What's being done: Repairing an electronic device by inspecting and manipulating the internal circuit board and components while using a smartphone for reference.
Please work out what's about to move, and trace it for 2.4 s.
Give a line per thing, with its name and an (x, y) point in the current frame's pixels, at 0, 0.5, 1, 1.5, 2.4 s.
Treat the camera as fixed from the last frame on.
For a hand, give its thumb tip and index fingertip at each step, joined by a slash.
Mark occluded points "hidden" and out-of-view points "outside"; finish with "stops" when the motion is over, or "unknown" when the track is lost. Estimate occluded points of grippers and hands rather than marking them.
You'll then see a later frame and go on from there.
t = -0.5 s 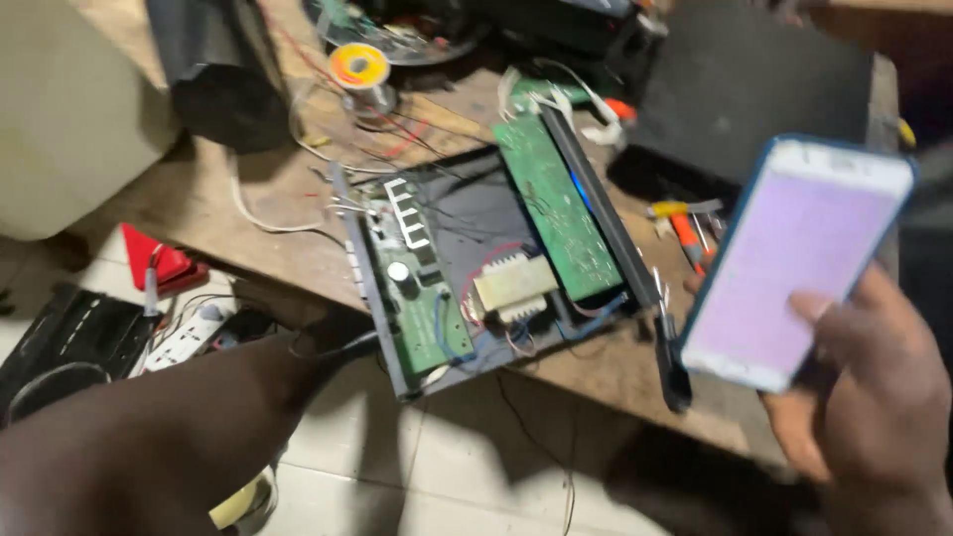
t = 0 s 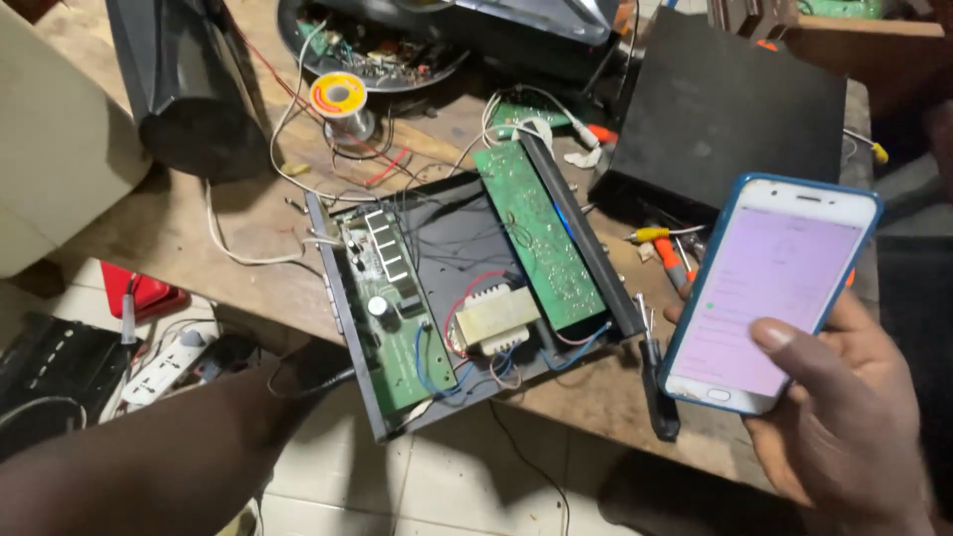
smartphone in blue case: (770, 293) (782, 286) stops
right hand: (773, 346)/(766, 273) (807, 330)/(775, 277) (814, 321)/(788, 265) stops

